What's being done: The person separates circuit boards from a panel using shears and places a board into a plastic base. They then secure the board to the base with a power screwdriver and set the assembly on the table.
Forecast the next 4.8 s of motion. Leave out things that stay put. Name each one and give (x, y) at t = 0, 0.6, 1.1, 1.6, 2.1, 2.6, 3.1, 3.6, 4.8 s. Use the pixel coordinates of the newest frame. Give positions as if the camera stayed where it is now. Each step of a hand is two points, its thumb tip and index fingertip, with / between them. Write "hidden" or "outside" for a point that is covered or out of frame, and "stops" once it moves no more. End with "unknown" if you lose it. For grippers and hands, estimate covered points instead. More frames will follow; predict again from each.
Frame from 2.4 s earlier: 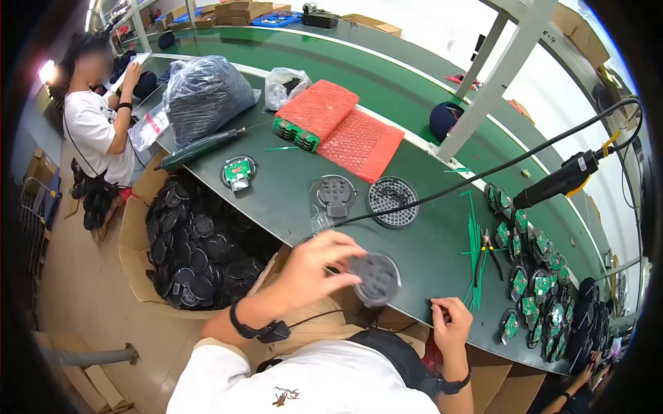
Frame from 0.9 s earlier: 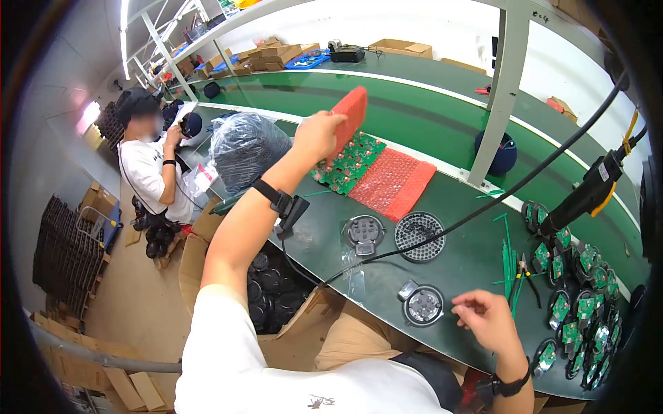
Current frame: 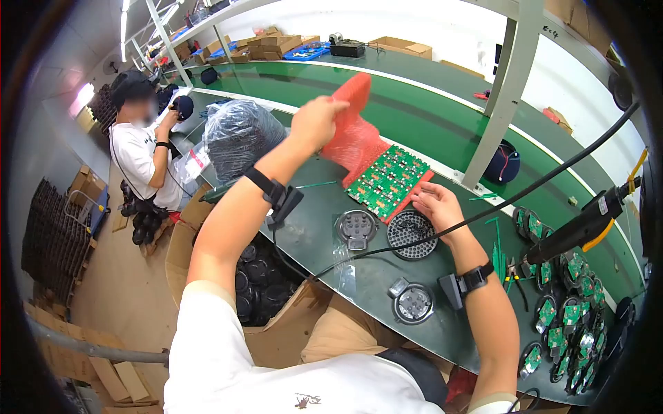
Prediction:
red bubble-wrapped pack of boards: (348, 116) (348, 151) stops
green circuit board panel: (388, 182) (390, 175) (433, 174) (471, 249) (446, 308) (445, 289) (456, 287) stops
yellow and black shears: (513, 278) (513, 278) (513, 278) (513, 278) (513, 278) (535, 291) (469, 352) (469, 351) (475, 343)
left hand: (330, 116)/(347, 104) (369, 181)/(366, 173) (370, 181)/(376, 174) (414, 300)/(420, 283) (437, 320)/(443, 291) (442, 305)/(440, 270) (453, 308)/(454, 267) (452, 303)/(452, 262) (450, 287)/(453, 265)
right hand: (420, 192)/(419, 184) (411, 179)/(405, 173) (454, 192)/(452, 177) (502, 275)/(501, 257) (506, 308)/(525, 300) (527, 309)/(539, 296) (452, 373)/(462, 350) (454, 369)/(462, 347) (460, 357)/(466, 339)

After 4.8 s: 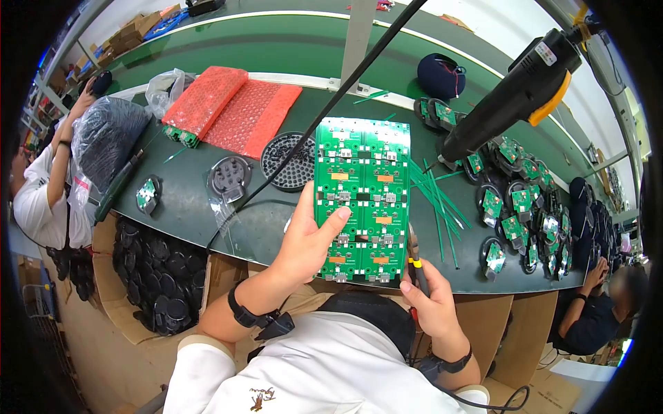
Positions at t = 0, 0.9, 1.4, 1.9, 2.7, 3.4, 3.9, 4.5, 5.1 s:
green circuit board panel: (362, 200) (367, 206) (366, 210) (371, 215) (366, 229) (368, 227) (373, 232) (373, 235) (356, 244)
yellow and black shears: (415, 262) (417, 253) (417, 250) (422, 244) (423, 239) (426, 233) (430, 235) (436, 229) (472, 188)
left hand: (346, 207)/(342, 178) (333, 200)/(343, 177) (324, 195)/(346, 185) (331, 206)/(349, 190) (328, 203)/(354, 202) (333, 203)/(358, 202) (338, 184)/(364, 185) (340, 190)/(361, 187) (344, 197)/(363, 204)
right hand: (402, 285)/(402, 261) (402, 275)/(401, 251) (404, 279)/(401, 245) (407, 269)/(409, 240) (409, 265)/(408, 231) (412, 257)/(411, 226) (417, 261)/(410, 238) (419, 253)/(417, 225) (461, 209)/(462, 191)

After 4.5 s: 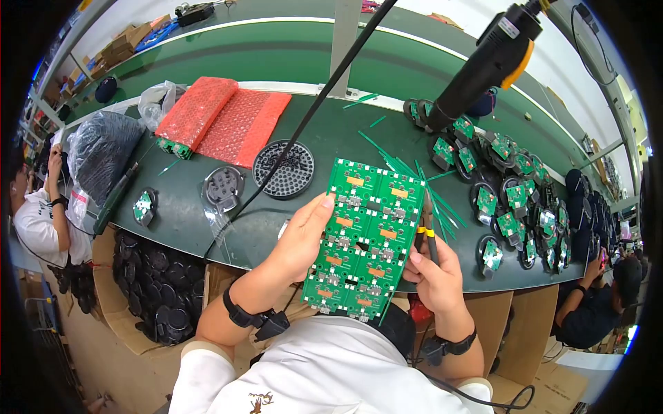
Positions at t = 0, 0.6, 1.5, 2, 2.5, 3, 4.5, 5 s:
green circuit board panel: (365, 239) (348, 249) (353, 208) (346, 196) (347, 194) (350, 198) (336, 181) (340, 190)
yellow and black shears: (427, 231) (464, 187) (419, 241) (406, 268) (405, 269) (403, 271) (399, 273) (401, 266)
left hand: (330, 196)/(351, 192) (334, 203)/(354, 209) (339, 203)/(338, 183) (325, 188)/(334, 173) (325, 185)/(337, 170) (324, 181)/(339, 168) (312, 172)/(320, 156) (317, 176)/(329, 164)
right hand: (412, 255)/(410, 228) (454, 209)/(454, 191) (392, 270)/(404, 236) (392, 291)/(394, 267) (392, 287)/(391, 266) (393, 295)/(382, 272) (386, 292)/(384, 268) (389, 289)/(383, 261)

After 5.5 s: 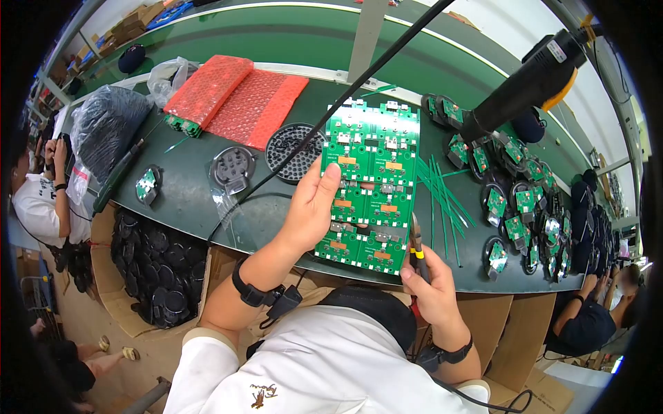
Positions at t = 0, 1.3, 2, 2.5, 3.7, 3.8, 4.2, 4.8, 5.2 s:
green circuit board panel: (368, 186) (378, 205) (371, 191) (367, 194) (365, 228) (357, 222) (364, 206) stops
yellow and black shears: (416, 253) (430, 239) (419, 247) (421, 239) (436, 223) (441, 222) (435, 231) (436, 228) (434, 225)
green two-board circuit strip: hidden hidden hidden hidden (399, 126) (411, 128) (394, 137) (370, 152) (370, 152)
green two-board circuit strip: hidden hidden hidden hidden hidden hidden (380, 158) (386, 171) (384, 175)
left hand: (336, 163)/(354, 150) (350, 173)/(371, 166) (342, 168)/(361, 157) (335, 167)/(358, 160) (343, 181)/(365, 181) (338, 176)/(359, 175) (351, 165)/(363, 158) (356, 175)/(361, 172) (355, 177)/(359, 178)
right hand: (402, 272)/(402, 246) (412, 264)/(404, 236) (404, 268)/(402, 243) (411, 266)/(405, 230) (430, 250)/(416, 222) (434, 247)/(420, 219) (423, 251)/(417, 229) (421, 251)/(420, 223) (420, 247)/(418, 222)

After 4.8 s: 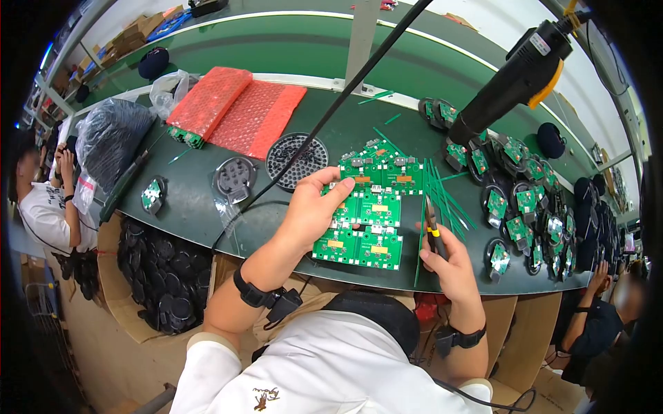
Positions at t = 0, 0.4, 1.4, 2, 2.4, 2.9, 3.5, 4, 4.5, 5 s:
green circuit board panel: (364, 213) (363, 217) (351, 232) (347, 230) (347, 232) (332, 258) (256, 132) (243, 142) (288, 271) (354, 255)
yellow and black shears: (433, 232) (431, 229) (453, 203) (398, 118) (390, 118) stops
green two-board circuit strip: (381, 177) (381, 181) (375, 196) (370, 191) (370, 193) (351, 126) (335, 112) stops
green two-board circuit strip: hidden hidden hidden hidden hidden hidden (237, 118) (227, 133) stops
left hand: (353, 182)/(358, 179) (352, 185)/(356, 185) (340, 199)/(346, 199) (333, 193)/(340, 195) (333, 195)/(337, 196) (328, 221)/(333, 200) (236, 106)/(220, 98) (224, 105)/(194, 97) (265, 214)/(266, 194) (346, 260)/(346, 245)
right hand: (420, 255)/(418, 227) (418, 251)/(417, 226) (450, 222)/(457, 200) (401, 137)/(409, 115) (397, 160)/(392, 164) (369, 131)/(363, 134) (340, 198)/(332, 181) (336, 221)/(325, 211) (296, 258)/(295, 239) (358, 245)/(362, 235)

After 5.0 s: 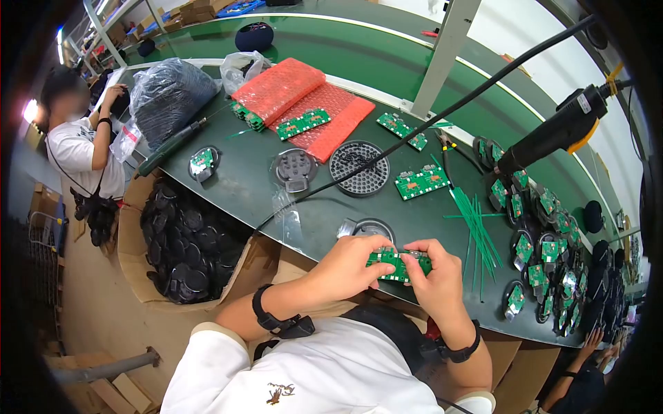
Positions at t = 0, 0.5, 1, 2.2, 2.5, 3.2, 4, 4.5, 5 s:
round black plastic base: (373, 234) (373, 234) (373, 234) (382, 236) (394, 244) (396, 251) (396, 251) (395, 245) (397, 245)
green circuit board panel: (399, 265) (436, 233) (431, 233) (429, 247) (423, 250) (410, 245) (404, 251) stops
small green circuit board: hidden (395, 230) (408, 186) (398, 162) stops
left hand: (392, 268)/(393, 255) (399, 231)/(404, 218) (402, 200)/(410, 165) (377, 273)/(379, 246) (389, 280)/(392, 256) (396, 247)/(398, 231) (387, 266)/(402, 235) (381, 282)/(388, 237) (379, 281)/(392, 244)
right hand: (405, 257)/(410, 248) (434, 224)/(431, 218) (430, 228)/(433, 217) (438, 250)/(441, 228) (433, 251)/(439, 229) (421, 257)/(426, 248) (411, 272)/(417, 251) (410, 270)/(412, 250) (413, 268)/(407, 250)

